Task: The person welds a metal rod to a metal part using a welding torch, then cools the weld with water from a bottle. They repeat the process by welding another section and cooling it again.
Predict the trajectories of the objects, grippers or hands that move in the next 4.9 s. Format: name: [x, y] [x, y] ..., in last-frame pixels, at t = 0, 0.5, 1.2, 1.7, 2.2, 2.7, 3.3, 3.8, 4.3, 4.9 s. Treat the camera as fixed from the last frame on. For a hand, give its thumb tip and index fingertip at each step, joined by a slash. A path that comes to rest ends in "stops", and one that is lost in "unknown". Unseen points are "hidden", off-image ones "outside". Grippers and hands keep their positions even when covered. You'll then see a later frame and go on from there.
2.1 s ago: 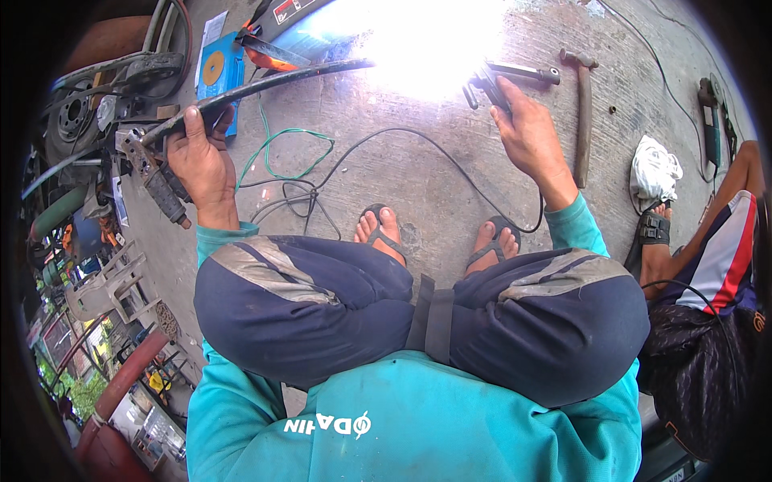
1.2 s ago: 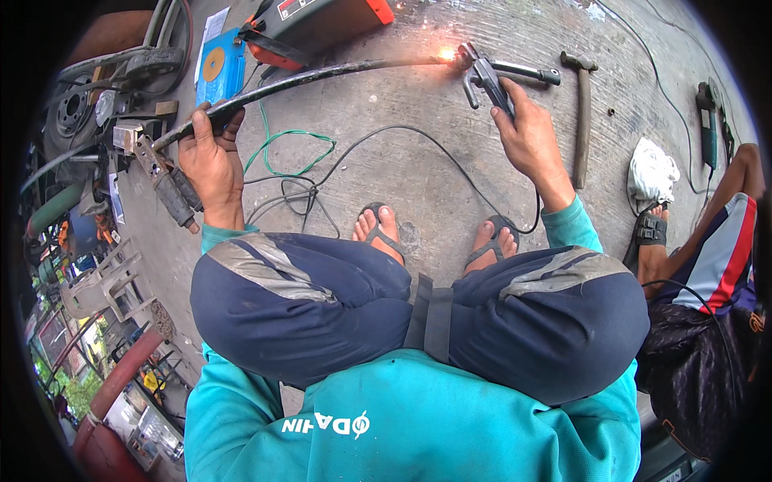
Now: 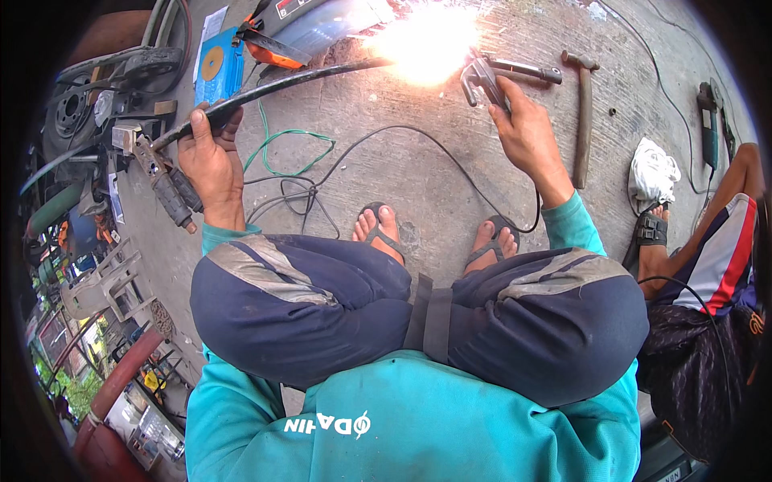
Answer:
black electrode holder: [491, 86] [491, 88] [489, 84] [492, 86] [494, 70] [490, 78] stops

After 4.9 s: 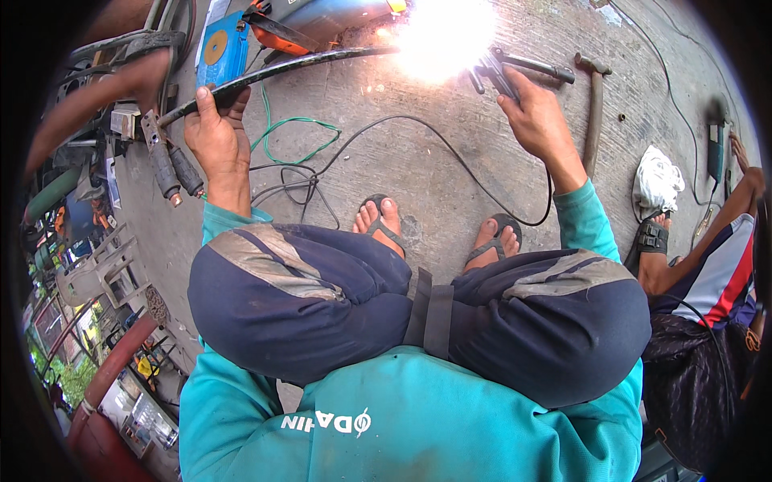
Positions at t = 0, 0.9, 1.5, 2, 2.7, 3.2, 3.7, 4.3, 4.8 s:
long metal shaft with universal joint: [352, 53] [365, 52] [383, 67] [379, 75] [396, 48] [399, 36] [404, 39] [398, 43] [398, 42]
black electrode holder: [499, 80] [512, 123] [467, 112] stops
plastic bottle with red cap: hidden hidden hidden hidden [615, 30] [607, 113] [603, 91] [603, 85] [601, 83]
left hand: [199, 91]/[219, 84] [197, 93]/[217, 85] [198, 109]/[217, 102] [201, 123]/[216, 116] [242, 82]/[256, 76] [249, 57]/[261, 56] [260, 63]/[266, 74] stops
right hand: [499, 98]/[505, 70] [520, 153]/[522, 126] [502, 137]/[501, 118] unknown

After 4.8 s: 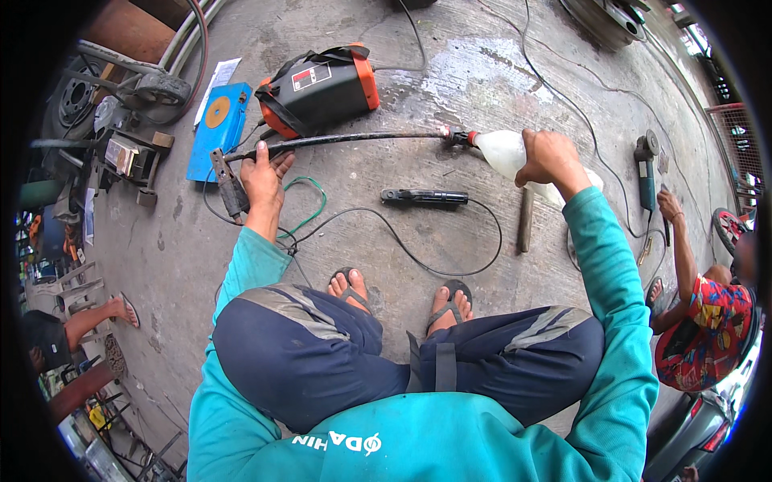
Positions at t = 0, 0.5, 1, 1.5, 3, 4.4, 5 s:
long metal shaft with universal joint: [372, 136] [371, 135] [372, 136] [373, 135] [402, 129] [407, 127] [406, 124]
plastic bottle with red cap: [528, 158] [527, 156] [525, 158] [526, 155] [585, 243] [588, 238] [550, 146]
left hand: [260, 143]/[264, 151] [261, 142]/[265, 151] [260, 142]/[264, 151] [261, 142]/[263, 150] [277, 146]/[294, 146] [276, 133]/[291, 134] [275, 134]/[293, 137]
right hand: [525, 182]/[534, 149] [524, 178]/[532, 145] [524, 183]/[530, 149] [523, 179]/[530, 144] [531, 267]/[538, 272] [560, 235]/[590, 230] [524, 162]/[556, 146]

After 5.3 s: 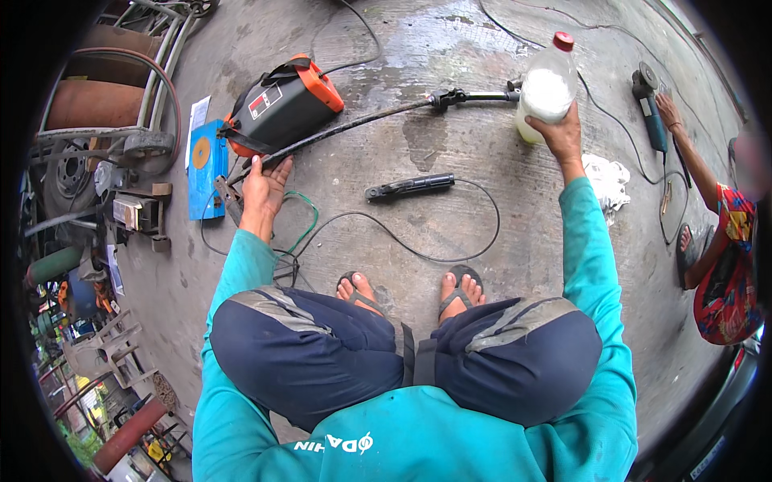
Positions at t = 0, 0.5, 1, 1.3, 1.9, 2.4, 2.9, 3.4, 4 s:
plastic bottle with red cap: [546, 93] [515, 162] [501, 157] stops
right hand: [528, 117]/[557, 95] [523, 189]/[537, 147] [503, 179]/[519, 152] stops

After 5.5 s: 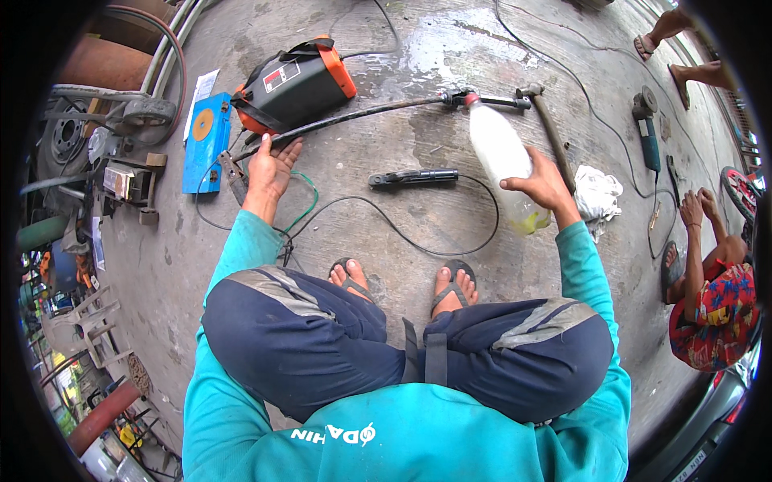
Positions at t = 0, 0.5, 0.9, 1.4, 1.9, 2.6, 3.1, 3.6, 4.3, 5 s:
long metal shaft with universal joint: [380, 108] [369, 106] [370, 103] [364, 110] [361, 107] [382, 119] [396, 116] [386, 119] stops
black electrode holder: [414, 178] [414, 178] [414, 178] [413, 179] [406, 195] [469, 155] [474, 73] [497, 31] [555, 115] [570, 97]
plastic bottle with red cap: [505, 158] [569, 155] [563, 165] stops
black and orange welding machine: [293, 87] [293, 87] [293, 87] [293, 87] [293, 87] [293, 87] [293, 87] [293, 87] [283, 75] [267, 44]
left hand: [265, 135]/[282, 133] [261, 122]/[278, 120] [268, 112]/[282, 110] [279, 115]/[288, 117] [278, 114]/[286, 117] [288, 146]/[302, 144] [303, 148]/[321, 151] [264, 148]/[273, 140] [287, 85]/[273, 55] [280, 45]/[259, 36]
right hand: [507, 183]/[524, 151] [540, 170]/[571, 150] [483, 206]/[491, 189] [444, 178]/[444, 171] [436, 196]/[434, 185] [491, 198]/[488, 183] [489, 152]/[486, 117] [516, 80]/[510, 81] [548, 186]/[543, 173] [569, 174]/[564, 168]

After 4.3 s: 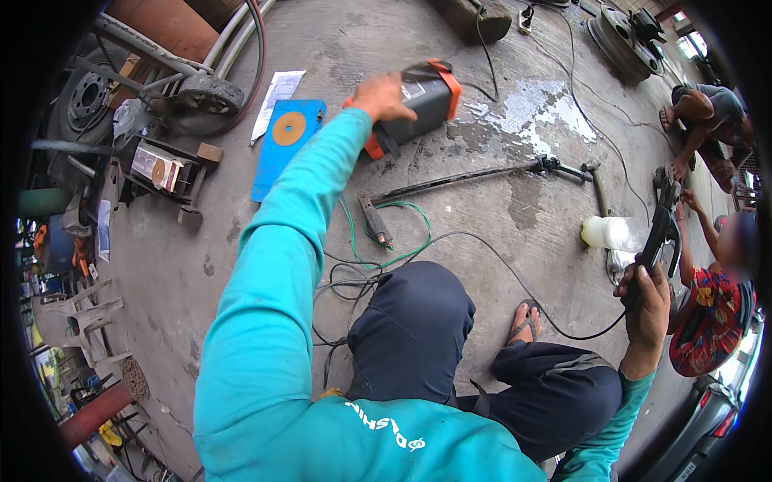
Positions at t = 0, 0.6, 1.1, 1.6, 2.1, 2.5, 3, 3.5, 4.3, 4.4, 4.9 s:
black electrode holder: [657, 235] [658, 217] [641, 202] [650, 211] [627, 246] [615, 252] [602, 190] [595, 268] [587, 268] stops
black and orange welding machine: [408, 106] [380, 63] [374, 68] stops
thin gray welding electrode: hidden hidden hidden hidden [208, 200] [307, 95] [605, 128] [587, 130] [583, 139] [582, 137] [575, 124]
left hand: [411, 117]/[395, 80] [395, 69]/[368, 50] [247, 110]/[240, 112] [197, 180]/[199, 177] [240, 198]/[238, 190] [342, 143]/[345, 132] [610, 144]/[606, 114] [598, 153]/[593, 127] [594, 166]/[581, 123] [594, 165]/[576, 118] [592, 162]/[572, 116]
right hand: [643, 268]/[637, 257] [646, 258]/[641, 252] [639, 219]/[631, 220] [638, 241]/[634, 237] [649, 257]/[612, 240] [608, 260]/[598, 245] [584, 196]/[588, 207] [605, 282]/[576, 264] [595, 281]/[568, 265] stops

